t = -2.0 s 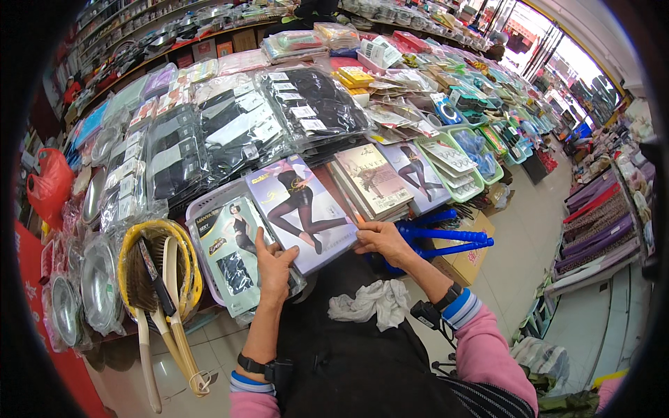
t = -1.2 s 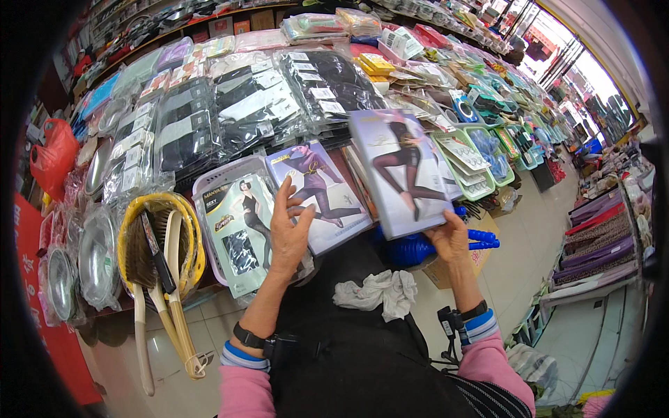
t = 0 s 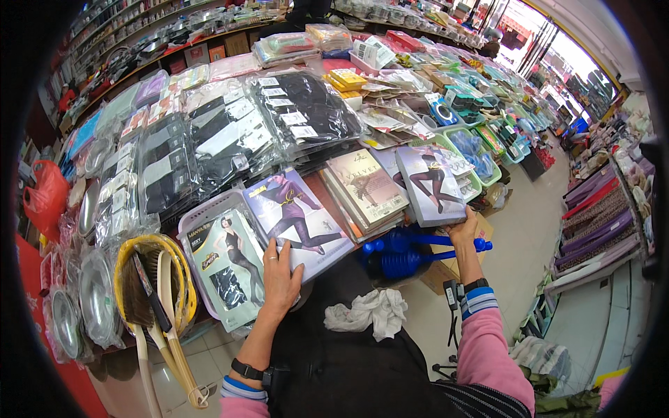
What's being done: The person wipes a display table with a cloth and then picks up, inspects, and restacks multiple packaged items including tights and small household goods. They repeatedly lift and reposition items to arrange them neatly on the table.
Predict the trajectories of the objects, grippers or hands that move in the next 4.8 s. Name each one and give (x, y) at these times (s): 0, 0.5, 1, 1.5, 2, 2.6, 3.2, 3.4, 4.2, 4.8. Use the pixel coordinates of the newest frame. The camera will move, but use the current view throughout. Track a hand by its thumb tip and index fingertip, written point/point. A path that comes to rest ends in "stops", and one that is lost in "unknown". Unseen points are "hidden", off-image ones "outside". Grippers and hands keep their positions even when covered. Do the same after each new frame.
lavender box of black tights: (431, 185) (420, 181) stops
right hand: (468, 205)/(457, 202) (458, 198)/(449, 195) (453, 199)/(451, 197) (454, 198)/(452, 196) (453, 195)/(458, 198) (446, 200)/(446, 202) (448, 200)/(437, 204) (447, 199)/(436, 201) (447, 203)/(443, 206) (446, 200)/(439, 202)

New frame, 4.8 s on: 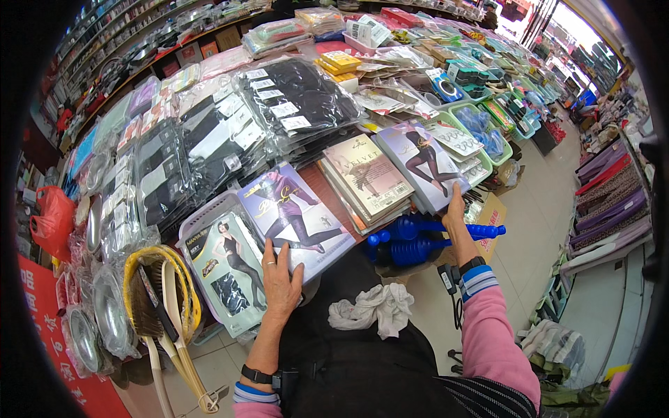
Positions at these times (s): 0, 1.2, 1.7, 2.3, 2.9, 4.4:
lavender box of black tights: (422, 165) (422, 174) (423, 175) (425, 175) (428, 177) (418, 160)
right hand: (455, 183)/(448, 185) (462, 207)/(453, 204) (463, 207)/(454, 204) (465, 206)/(456, 204) (467, 208)/(459, 206) (452, 194)/(447, 205)

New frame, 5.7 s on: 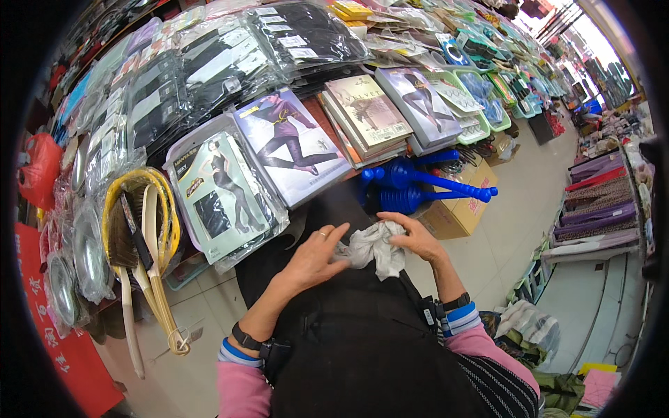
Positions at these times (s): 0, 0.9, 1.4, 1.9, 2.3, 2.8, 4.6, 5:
stack of purple tights boxes: (292, 144) (292, 144) (292, 144) (289, 137) (299, 138) (305, 140) (315, 131) (317, 128)
white wiping cloth: (373, 247) (329, 241) (291, 230) (290, 216) (311, 211) (328, 209) (339, 195) (342, 191)
left hand: (345, 262)/(347, 223) (323, 247)/(318, 221) (297, 232)/(275, 188) (297, 219)/(271, 179) (313, 215)/(282, 177) (328, 217)/(287, 185) (337, 204)/(306, 181) (340, 201)/(308, 176)
right hand: (389, 240)/(381, 217) (337, 230)/(328, 223) (336, 161)/(326, 165) (332, 168)/(323, 169) (349, 170)/(342, 172) (354, 169)/(353, 153) (364, 157)/(359, 144) (372, 156)/(368, 152)

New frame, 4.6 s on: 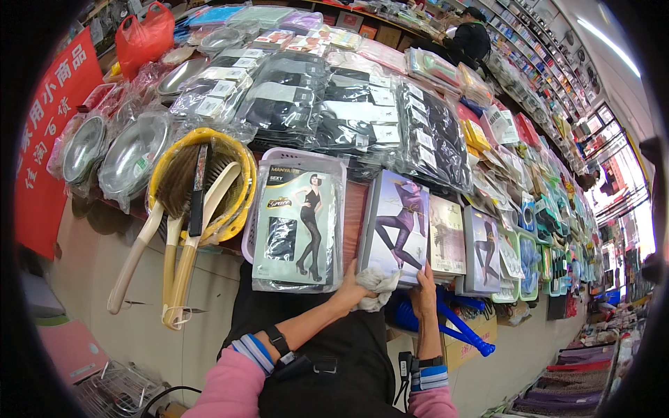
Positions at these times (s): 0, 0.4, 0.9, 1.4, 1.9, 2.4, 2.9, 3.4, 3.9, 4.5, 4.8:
white wiping cloth: (376, 286) (381, 285) (382, 314) (403, 306) (395, 296) (400, 296) stops
left hand: (374, 295)/(361, 259) (380, 295)/(366, 257) (373, 326)/(363, 282) (384, 251)/(367, 215) (378, 211)/(367, 210) (372, 214)/(366, 213) (376, 232)/(368, 222) (384, 238)/(367, 229) (390, 202)/(367, 189) (391, 210)/(377, 205) (388, 213)/(375, 213)
right hand: (419, 273)/(420, 258) (424, 274)/(421, 268) (429, 295)/(420, 294) (412, 304)/(413, 288) (401, 296)/(413, 272) (408, 294)/(417, 272) (407, 301)/(423, 275) (412, 299)/(422, 273) (414, 298)/(423, 272) (412, 296)/(418, 275) (411, 294)/(410, 277)

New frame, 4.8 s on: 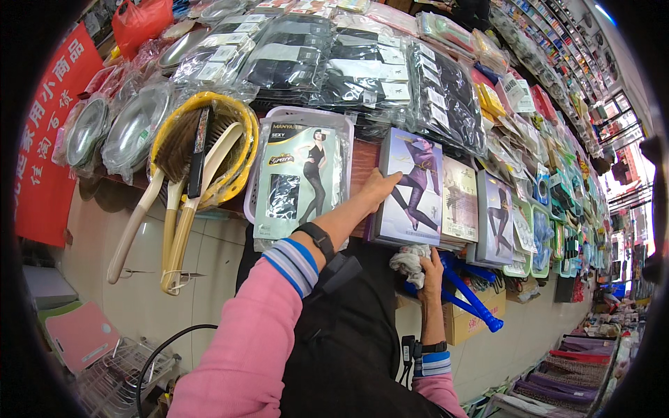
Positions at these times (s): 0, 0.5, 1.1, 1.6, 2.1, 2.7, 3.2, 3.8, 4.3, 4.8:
white wiping cloth: (410, 263) (406, 264) (398, 286) (370, 287) (348, 266) (353, 274) (384, 292) (417, 336) (405, 342) (394, 330)
green tights package: (297, 180) (297, 180) (297, 180) (297, 180) (301, 183) (306, 188) (324, 215) (394, 268) (390, 278) (330, 230)
stack of plastic-wrapped tights packs: (302, 183) (302, 183) (302, 183) (302, 183) (305, 188) (309, 193) (327, 220) (391, 268) (392, 276) (336, 232)
left hand: (398, 174)/(385, 174) (402, 191)/(380, 189) (329, 205)/(313, 170) (283, 218)/(258, 186) (284, 200)/(261, 175) (285, 215)/(281, 187) (290, 251)/(292, 203) (360, 290)/(369, 249) (361, 280)/(368, 250) (302, 240)/(308, 211)
right hand: (420, 260)/(420, 242) (417, 260)/(420, 242) (407, 287)/(404, 269) (368, 282)/(374, 279) (345, 241)/(349, 221) (351, 249)/(353, 231) (381, 263)/(367, 239) (414, 301)/(411, 289) (402, 308)/(404, 291) (417, 292)/(404, 276)

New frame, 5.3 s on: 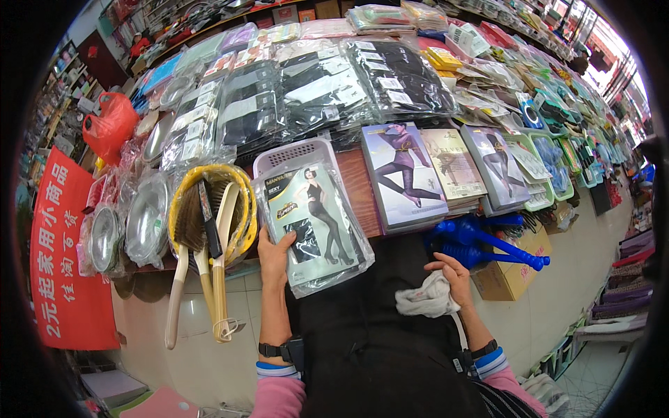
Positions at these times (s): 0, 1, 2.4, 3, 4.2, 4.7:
white wiping cloth: (426, 298) (401, 308) (414, 230) (435, 222) (410, 321) (458, 281)
green tights package: (311, 222) (311, 222) (295, 219) (294, 214) (357, 231) (434, 197)
stack of plastic-wrapped tights packs: (316, 225) (303, 227) (325, 251) stops
left hand: (293, 234)/(275, 218) (307, 249)/(279, 235) (275, 238)/(272, 220) (277, 239)/(276, 219) (345, 254)/(325, 216) (390, 243)/(365, 204)
right hand: (440, 268)/(435, 255) (409, 311)/(408, 296) (429, 227)/(430, 207) (452, 222)/(458, 196) (399, 300)/(389, 276) (454, 246)/(439, 243)

